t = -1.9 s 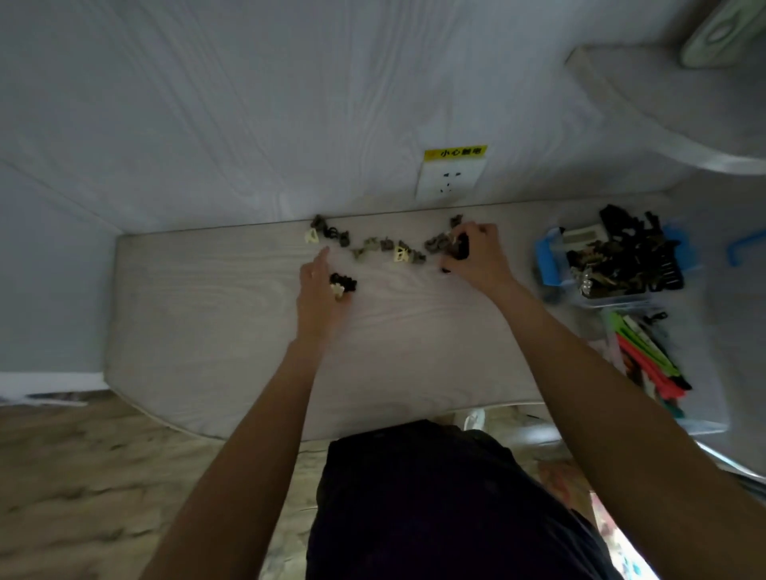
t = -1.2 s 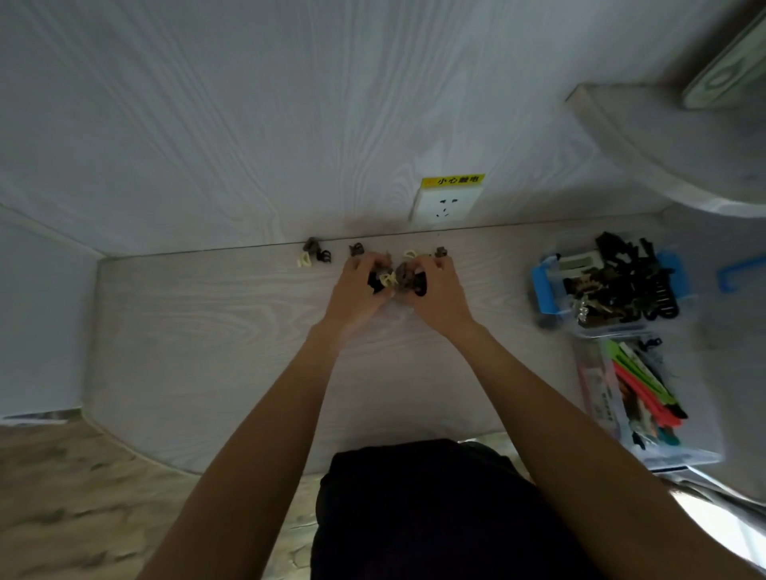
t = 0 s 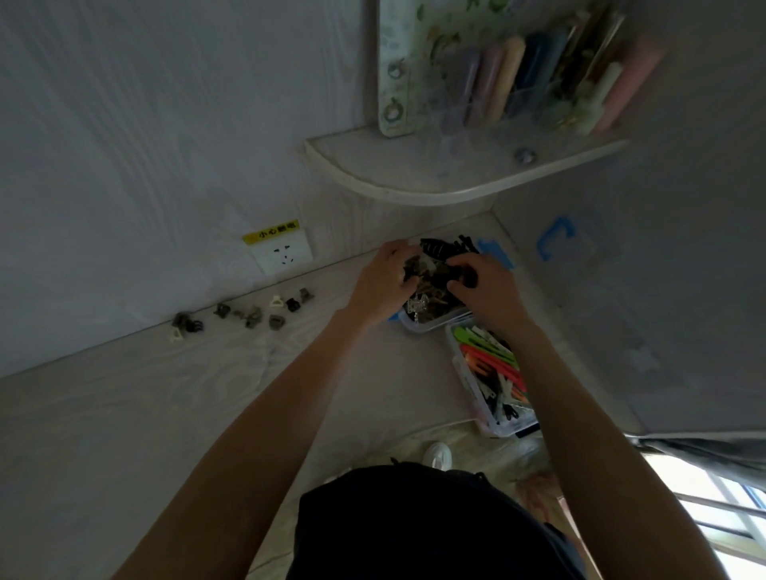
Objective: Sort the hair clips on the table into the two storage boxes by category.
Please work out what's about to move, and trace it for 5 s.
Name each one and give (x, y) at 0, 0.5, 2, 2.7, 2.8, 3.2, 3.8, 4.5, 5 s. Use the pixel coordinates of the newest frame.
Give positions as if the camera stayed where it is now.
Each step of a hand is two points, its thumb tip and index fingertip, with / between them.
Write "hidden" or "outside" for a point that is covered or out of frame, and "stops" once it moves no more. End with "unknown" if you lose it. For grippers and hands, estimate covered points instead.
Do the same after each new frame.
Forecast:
bunch of small claw hair clips: (245, 315) (245, 315) (318, 322) (447, 291) (463, 297) (438, 296) hidden hidden hidden
small olive claw hair clips: hidden hidden hidden (261, 315) (261, 315) (261, 315) (293, 317) (337, 319) (419, 302)
long silver hair clip: hidden hidden hidden (264, 357) (264, 357) (264, 357) (260, 360) (413, 368) (528, 361)
left hand: (413, 275)/(418, 247) (261, 310)/(270, 293) (247, 326)/(244, 314) (387, 289)/(386, 273) (421, 299)/(423, 282) (412, 292)/(421, 274) (255, 331)/(274, 316) (346, 326)/(351, 314) (431, 308)/(421, 289)
right hand: (450, 281)/(450, 263) (368, 286)/(365, 280) (273, 324)/(273, 310) (430, 296)/(436, 277) (447, 293)/(454, 271) (459, 285)/(454, 269) (260, 370)/(257, 350) (400, 380)/(403, 366) (528, 359)/(525, 341)

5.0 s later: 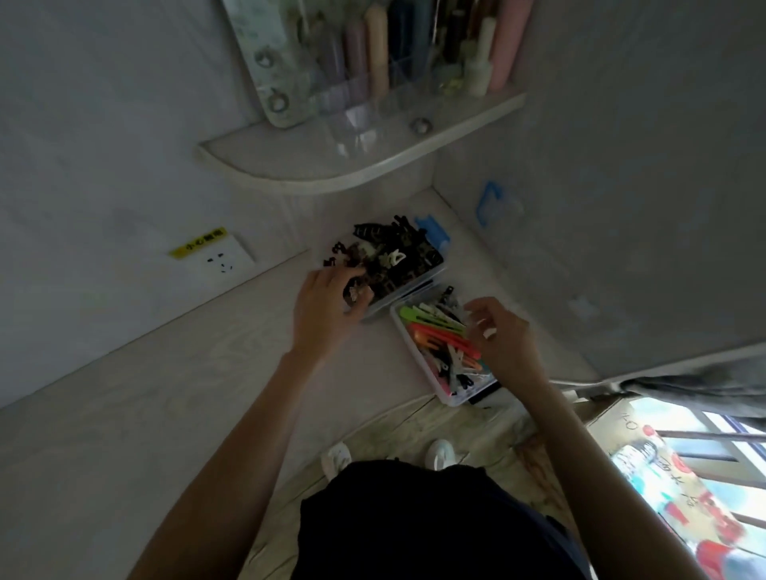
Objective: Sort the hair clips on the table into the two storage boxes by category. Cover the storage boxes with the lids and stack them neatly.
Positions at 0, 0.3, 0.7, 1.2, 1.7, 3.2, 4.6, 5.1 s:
long silver hair clip: (474, 329) (449, 347) stops
clear lid with blue handle: (493, 206) (493, 206) (493, 206) (493, 206) (493, 206) (493, 206) (371, 250) (374, 253)
left hand: (368, 293)/(358, 276) (373, 311)/(373, 303) (381, 291)/(368, 278) (358, 261)/(346, 231) (359, 276)/(323, 240) (376, 264)/(354, 232) (339, 282)/(302, 261) (338, 282)/(305, 263)
right hand: (470, 327)/(465, 310) (490, 306)/(483, 292) (462, 232)/(453, 215) (384, 274)/(372, 255) (365, 256)/(354, 238) (385, 248)/(377, 222) (400, 243)/(399, 222) (431, 235)/(423, 220)

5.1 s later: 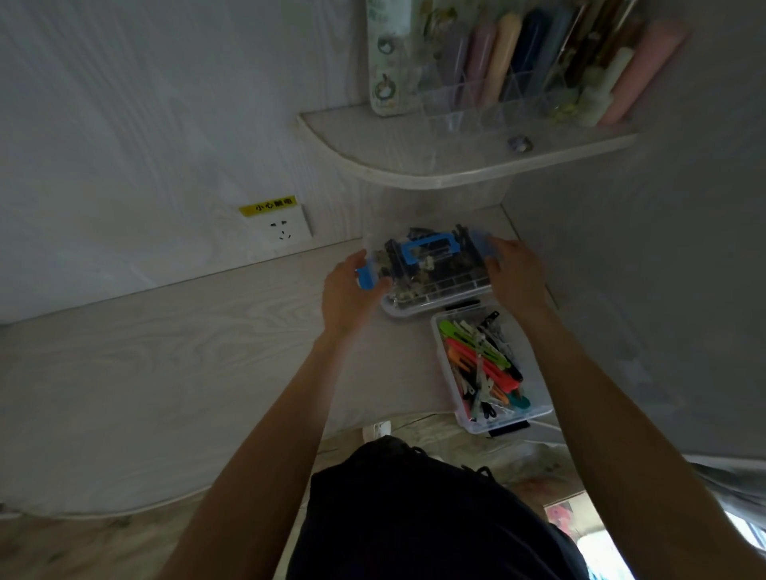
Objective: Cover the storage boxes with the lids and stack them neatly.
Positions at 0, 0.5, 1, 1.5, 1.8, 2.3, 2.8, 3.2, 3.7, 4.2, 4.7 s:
clear storage box with black latches: (490, 367) (490, 367) (490, 367) (490, 367) (486, 365) (480, 392) (489, 378) (476, 368) (480, 361) (485, 373) (451, 281)
clear lid with white sticker: (625, 367) (625, 367) (625, 367) (609, 359) (600, 354) (518, 376) (489, 364) (476, 352) (478, 347) (483, 358) (448, 250)
left hand: (388, 276)/(361, 250) (389, 280)/(346, 260) (403, 282)/(376, 269) (462, 331)/(458, 303) (451, 362)/(447, 311) (431, 347)/(439, 357) (444, 389)/(435, 368) (450, 359)/(415, 337) (447, 360)/(429, 354) (459, 397)/(449, 381) (411, 285)/(409, 275)
right hand: (491, 254)/(487, 237) (481, 254)/(496, 244) (484, 253)/(491, 246) (612, 340)/(620, 306) (631, 385)/(634, 340) (506, 423)/(493, 394) (531, 421)/(508, 401) (522, 366)/(528, 337) (519, 366)/(551, 334) (527, 385)/(535, 368) (515, 271)/(519, 234)

